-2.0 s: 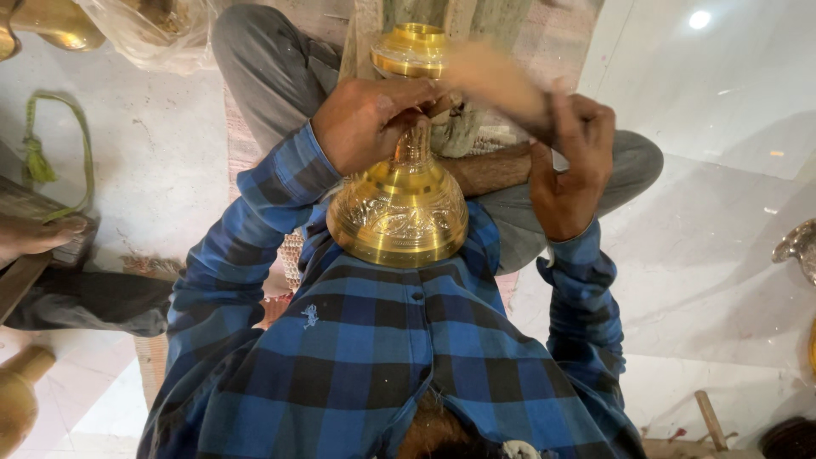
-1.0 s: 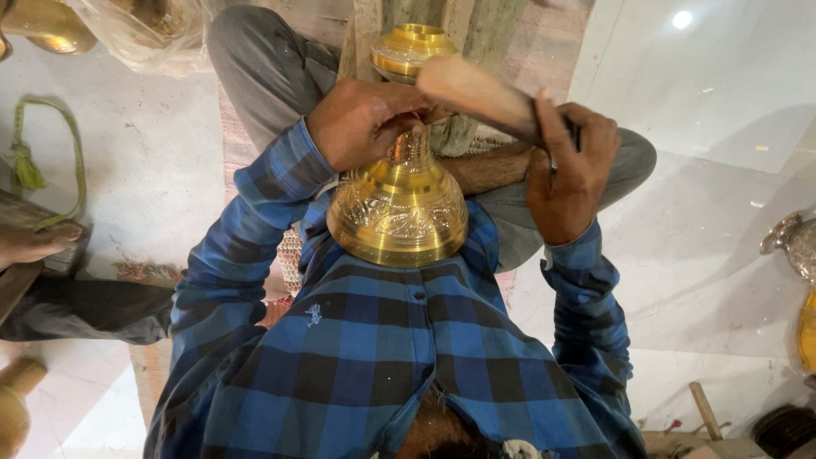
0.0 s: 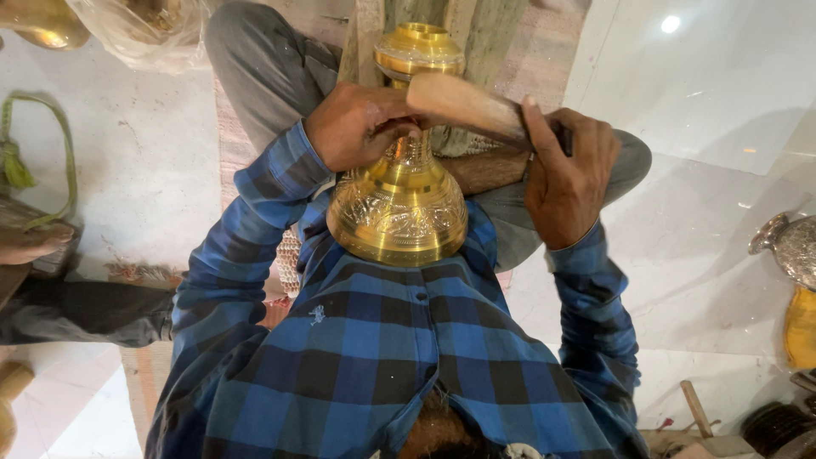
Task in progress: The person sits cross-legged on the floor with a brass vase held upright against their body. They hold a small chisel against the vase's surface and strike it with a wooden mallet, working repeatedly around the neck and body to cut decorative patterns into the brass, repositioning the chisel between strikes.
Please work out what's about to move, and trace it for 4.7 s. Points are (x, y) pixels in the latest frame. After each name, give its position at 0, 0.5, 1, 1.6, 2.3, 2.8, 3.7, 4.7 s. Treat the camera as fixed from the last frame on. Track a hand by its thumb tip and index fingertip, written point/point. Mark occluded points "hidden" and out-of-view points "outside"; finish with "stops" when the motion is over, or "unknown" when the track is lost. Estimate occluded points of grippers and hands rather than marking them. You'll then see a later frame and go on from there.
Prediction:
wooden mallet: (487, 112) (484, 113) (627, 105) (545, 90) (526, 51) (510, 76) (486, 38) (449, 82)
small chisel: (426, 115) (423, 118) (421, 121) (386, 87) (411, 96) (403, 96) (390, 97) hidden
left hand: (411, 132)/(434, 107) (412, 129)/(432, 108) (407, 131)/(430, 101) (392, 97)/(392, 75) (410, 120)/(417, 78) (407, 123)/(407, 89) (398, 123)/(392, 84) (396, 129)/(388, 104)
right hand: (543, 149)/(529, 109) (546, 150)/(528, 113) (553, 148)/(568, 119) (543, 157)/(572, 96) (574, 100)/(576, 50) (560, 92)/(518, 61) (540, 94)/(512, 45) (550, 95)/(502, 60)

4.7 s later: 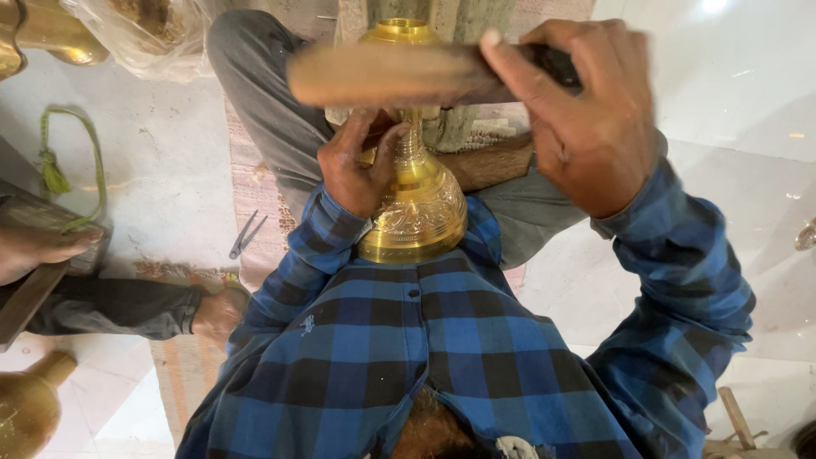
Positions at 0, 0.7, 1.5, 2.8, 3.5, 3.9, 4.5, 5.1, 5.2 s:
wooden mallet: (440, 74) (507, 94) (508, 153) (523, 76) (500, 96) (518, 103) (511, 114) (563, 115) (564, 114)
small chisel: hidden hidden (311, 148) (407, 103) (416, 103) (431, 110) (428, 112) (434, 122) (434, 122)
left hand: (399, 125)/(387, 101) (395, 128)/(386, 100) (313, 145)/(297, 128) (406, 124)/(409, 81) (409, 122)/(429, 82) (407, 119)/(440, 84) (415, 123)/(447, 97) stops
right hand: (547, 83)/(491, 48) (570, 101)/(522, 73) (486, 192)/(481, 183) (545, 132)/(570, 70) (549, 147)/(548, 94) (551, 167)/(549, 115) (562, 170)/(555, 120) (548, 158)/(595, 109) (544, 164)/(563, 123)

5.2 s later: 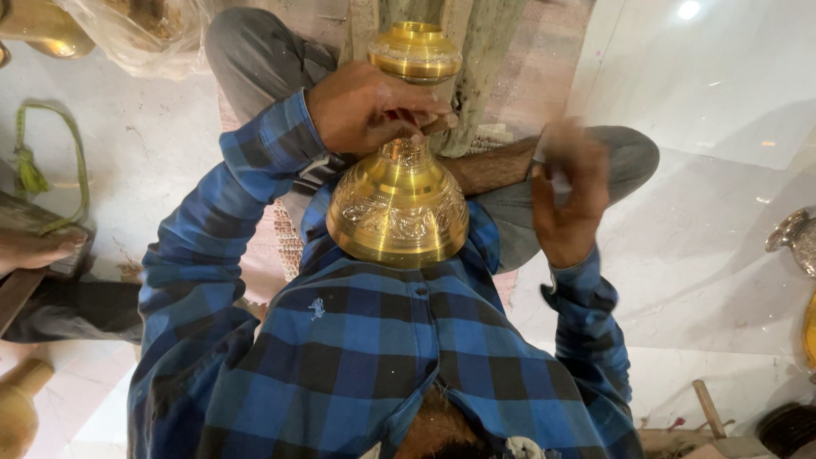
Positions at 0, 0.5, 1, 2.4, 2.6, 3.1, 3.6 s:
wooden mallet: (561, 121) (638, 116) (509, 109) (539, 57) (583, 34) (502, 43) (502, 34)
small chisel: (433, 125) (427, 125) (407, 91) (448, 68) (450, 66) (428, 73) (415, 71)
left hand: (412, 125)/(447, 104) (407, 129)/(442, 105) (407, 100)/(426, 73) (443, 92)/(457, 46) (443, 90)/(458, 45) (445, 82)/(439, 51) (433, 84)/(428, 49)
right hand: (539, 168)/(561, 130) (557, 163)/(628, 131) (541, 168)/(550, 115) (600, 109)/(582, 60) (617, 93)/(620, 39) (594, 78)/(557, 38) (607, 70)/(562, 17)

